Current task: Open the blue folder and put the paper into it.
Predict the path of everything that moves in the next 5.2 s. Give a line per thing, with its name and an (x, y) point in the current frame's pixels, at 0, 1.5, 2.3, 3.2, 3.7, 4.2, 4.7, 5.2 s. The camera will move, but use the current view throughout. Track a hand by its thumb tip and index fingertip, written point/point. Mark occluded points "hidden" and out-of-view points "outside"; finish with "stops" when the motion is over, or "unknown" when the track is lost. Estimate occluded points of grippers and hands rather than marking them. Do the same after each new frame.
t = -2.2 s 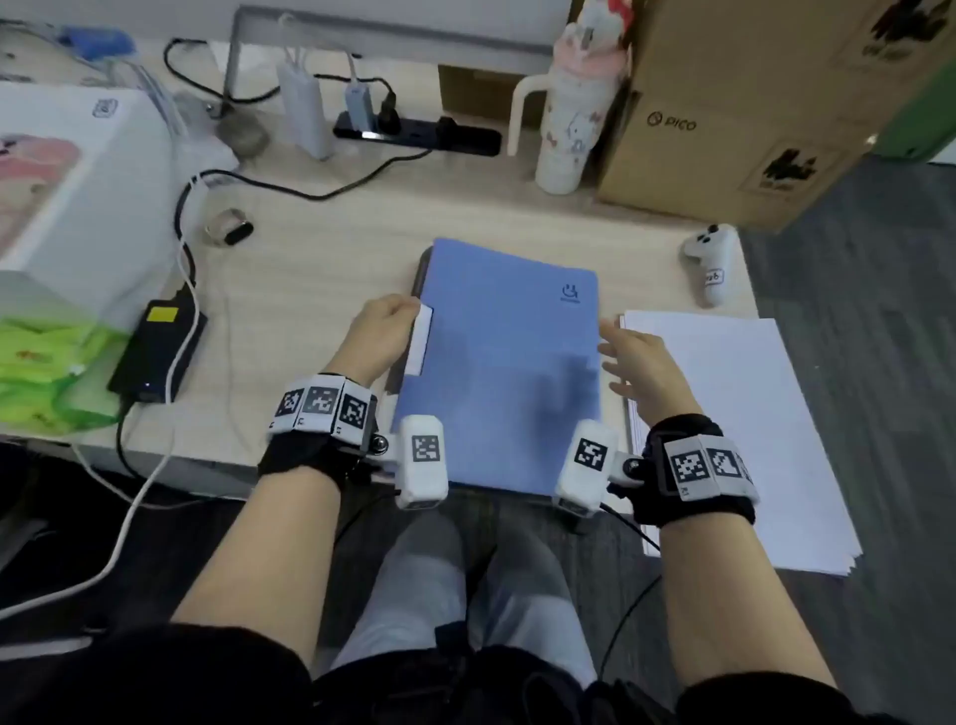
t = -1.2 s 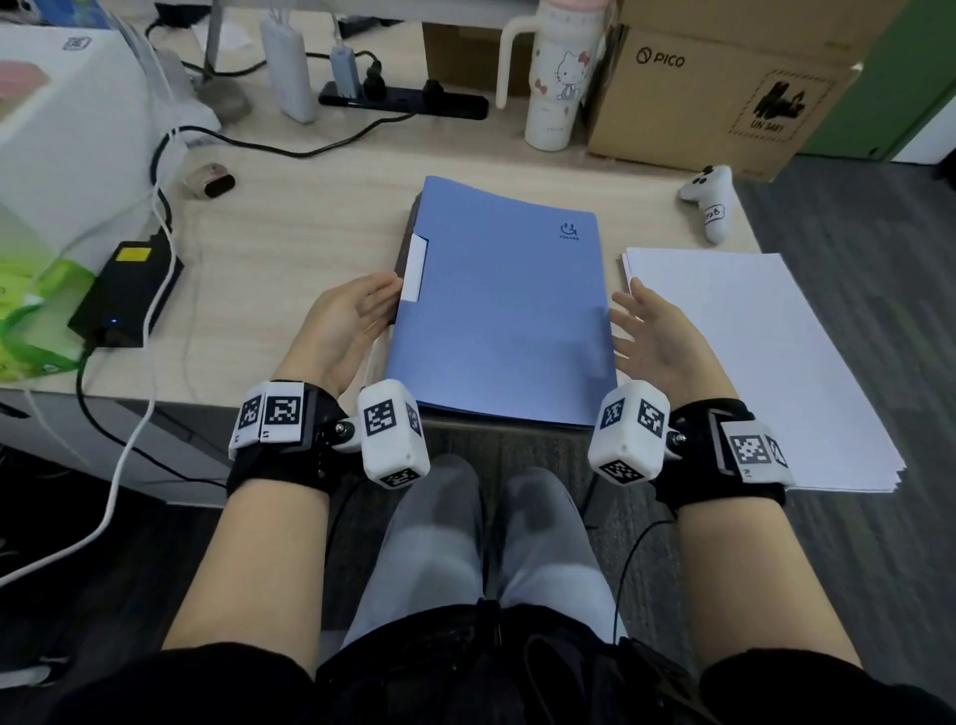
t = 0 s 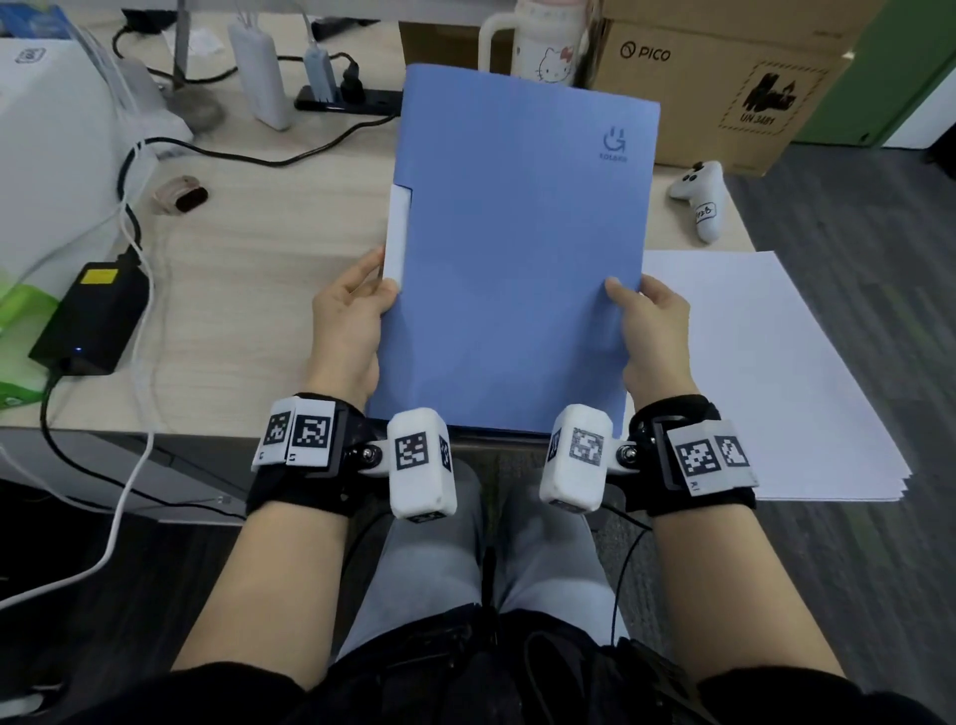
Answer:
blue folder: (515, 251) (557, 260) (551, 293) (511, 296) (440, 291) (430, 299) (440, 295) (442, 300)
left hand: (395, 289)/(391, 252) (337, 192)/(356, 217) (433, 300)/(454, 278) (462, 309)/(478, 310) (244, 261)/(355, 241) (184, 318)/(130, 277) (305, 307)/(327, 265) (438, 367)/(394, 285)
right hand: (606, 285)/(599, 278) (659, 293)/(658, 282) (646, 314)/(632, 277) (544, 264)/(533, 226) (368, 265)/(398, 203) (334, 330)/(362, 271) (359, 327)/(371, 283) (444, 311)/(464, 312)

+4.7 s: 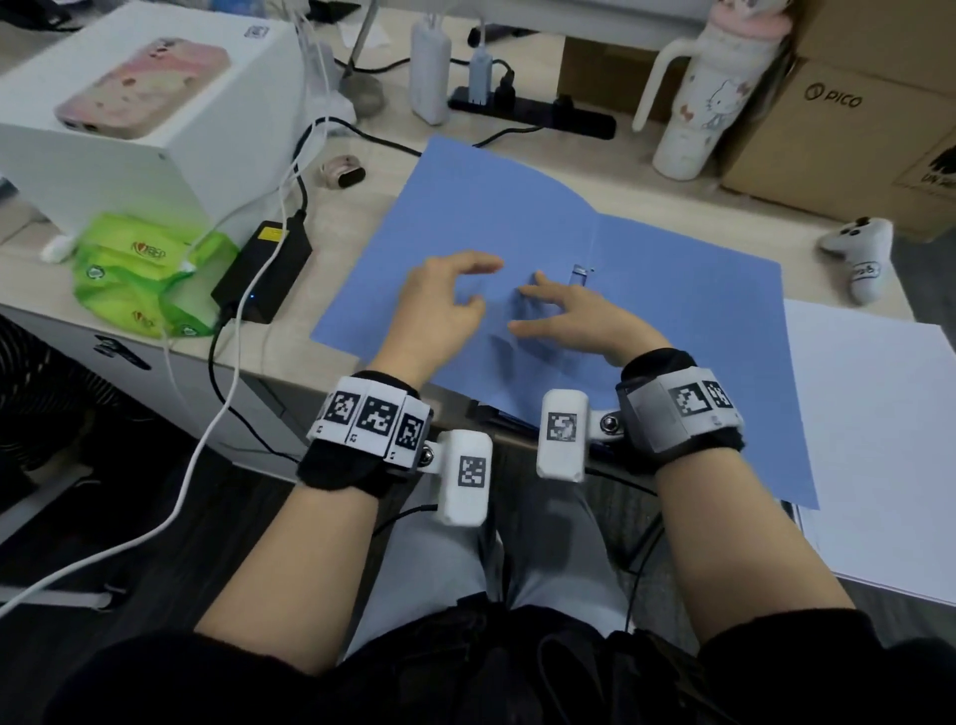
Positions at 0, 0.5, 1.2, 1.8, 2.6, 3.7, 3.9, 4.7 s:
blue folder: (583, 306) (576, 311) (578, 317) (555, 304) stops
white paper sheets: (874, 441) (874, 441) (874, 441) (874, 441) (850, 429) (876, 401) (876, 413) (874, 423)
left hand: (468, 295)/(494, 259) (571, 377)/(538, 288) (572, 382)/(540, 290) (740, 396)/(729, 342) (870, 468)/(881, 449) outside/(947, 463) (934, 434)/(911, 453) outside/(924, 448)
right hand: (507, 324)/(517, 282) (582, 323)/(609, 328) (556, 331)/(567, 313) (784, 348)/(770, 330) outside (938, 461)/(945, 442) outside outside

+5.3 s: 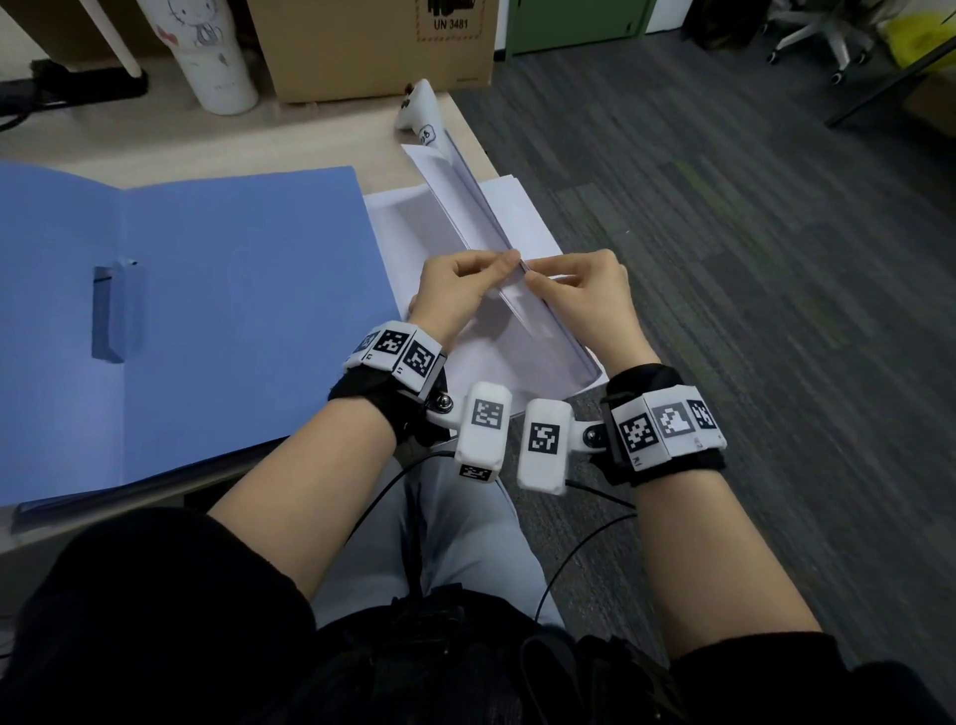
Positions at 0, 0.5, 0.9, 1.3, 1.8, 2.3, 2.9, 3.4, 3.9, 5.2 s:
white paper sheets: (500, 262) (500, 263) (498, 262) (483, 268) (480, 268) (419, 91) (213, 116) (176, 119) (251, 234) (257, 302)
left hand: (533, 247)/(527, 264) (528, 258)/(523, 262) (516, 270)/(511, 263) (500, 277)/(501, 281) (485, 240)/(496, 282) (321, 168)/(339, 164) (84, 207)/(110, 192) (64, 237)/(96, 261) (66, 317)/(96, 268) (132, 365)/(159, 322)
right hand: (530, 270)/(525, 263) (533, 265)/(523, 261) (524, 263)/(521, 262) (522, 279)/(548, 232) (561, 295)/(536, 262) (555, 198)/(549, 106) (314, 247)/(326, 234) (297, 252)/(306, 246) (312, 282)/(334, 270) (296, 320)/(354, 248)

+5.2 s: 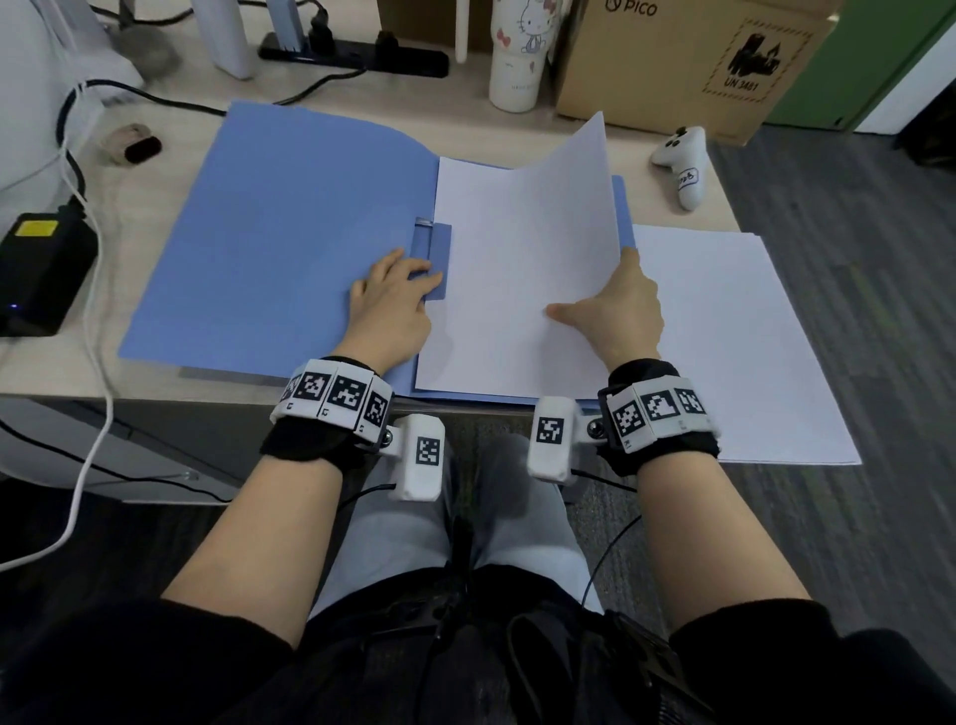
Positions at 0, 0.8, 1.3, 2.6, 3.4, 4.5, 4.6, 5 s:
blue folder: (418, 269) (420, 271) (404, 282) (559, 268) (552, 270) (556, 210) (555, 208) (563, 198)
left hand: (413, 294)/(437, 266) (372, 286)/(389, 261) (153, 290)/(119, 272) (499, 289)/(460, 276) (454, 269)/(452, 261) (365, 104)/(379, 132) (361, 106)/(380, 143) (395, 135)/(410, 167)
right hand: (551, 303)/(616, 258) (422, 338)/(433, 304) (401, 322)/(435, 314) (676, 273)/(663, 253) (620, 318)/(629, 304) (633, 243)/(651, 209) (633, 240)/(650, 206) (630, 246)/(648, 214)

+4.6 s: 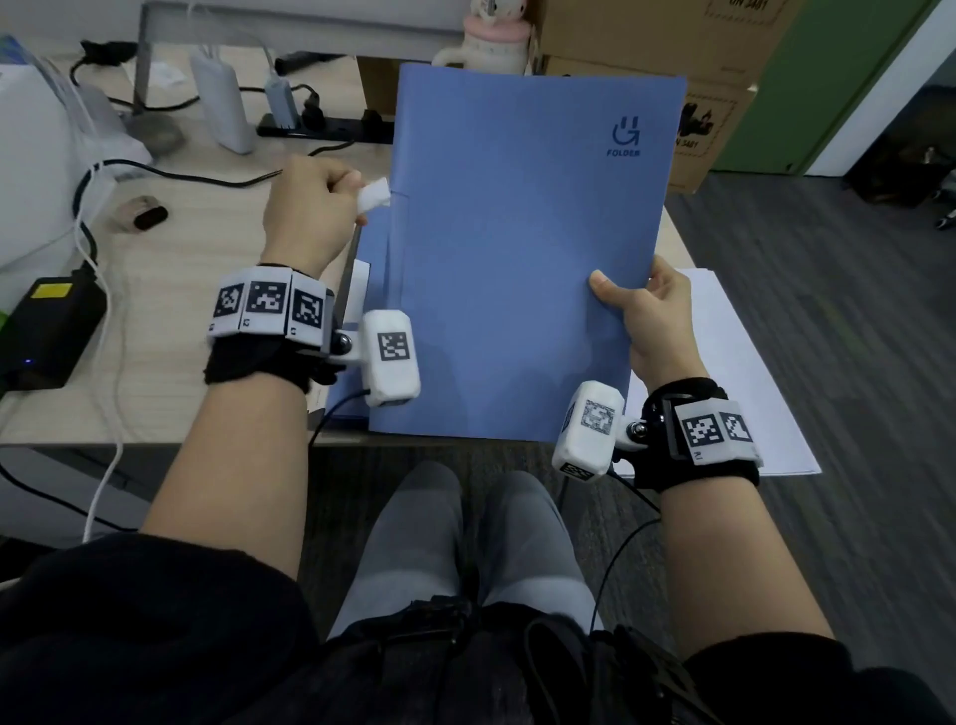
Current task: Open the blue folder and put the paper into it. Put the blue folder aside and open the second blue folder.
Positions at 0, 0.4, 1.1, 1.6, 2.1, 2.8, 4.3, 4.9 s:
blue folder: (520, 254) (525, 246) (508, 275) (404, 284) (264, 240) (246, 229) stops
blue folder: (376, 269) (376, 269) (376, 269) (376, 269) (376, 269) (376, 269) (376, 269) (464, 290)
left hand: (348, 177)/(365, 206) (378, 199)/(392, 225) (376, 258)/(398, 258) (286, 316)/(308, 301) (153, 263)/(170, 254) (142, 245)/(153, 235) (375, 309)/(357, 313) (367, 282)/(365, 254)
right hand: (589, 278)/(601, 249) (588, 284)/(600, 256) (575, 290)/(590, 266) (483, 274)/(500, 242) (360, 236)/(346, 218) (287, 231)/(320, 224) (467, 316)/(496, 272) (521, 314)/(560, 263)

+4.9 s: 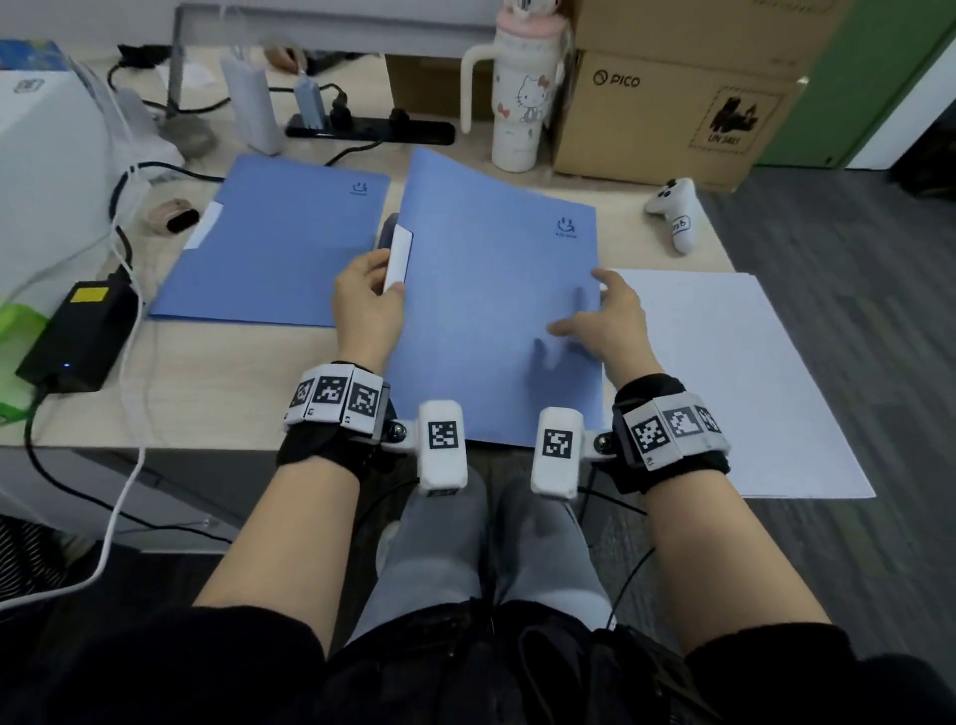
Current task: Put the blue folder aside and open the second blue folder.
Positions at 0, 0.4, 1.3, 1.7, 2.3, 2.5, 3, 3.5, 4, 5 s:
blue folder: (496, 299) (528, 256) (534, 275) (548, 273) (564, 313) (576, 322) (596, 316) (542, 307) (457, 303) (461, 318)
left hand: (396, 288)/(394, 259) (414, 282)/(398, 237) (335, 252)/(325, 232) (354, 206)/(370, 213) (466, 312)/(482, 299) (473, 321)/(490, 308) (484, 316)/(498, 315) (502, 323)/(502, 330) (328, 279)/(364, 264) (361, 306)/(371, 282)
right hand: (552, 322)/(594, 269) (629, 276)/(624, 264) (643, 274)/(636, 244) (656, 281)/(662, 251) (652, 311)/(653, 326) (663, 324)/(656, 318) (709, 300)/(694, 261) (562, 229)/(566, 180) (366, 291)/(407, 232) (396, 334)/(418, 278)

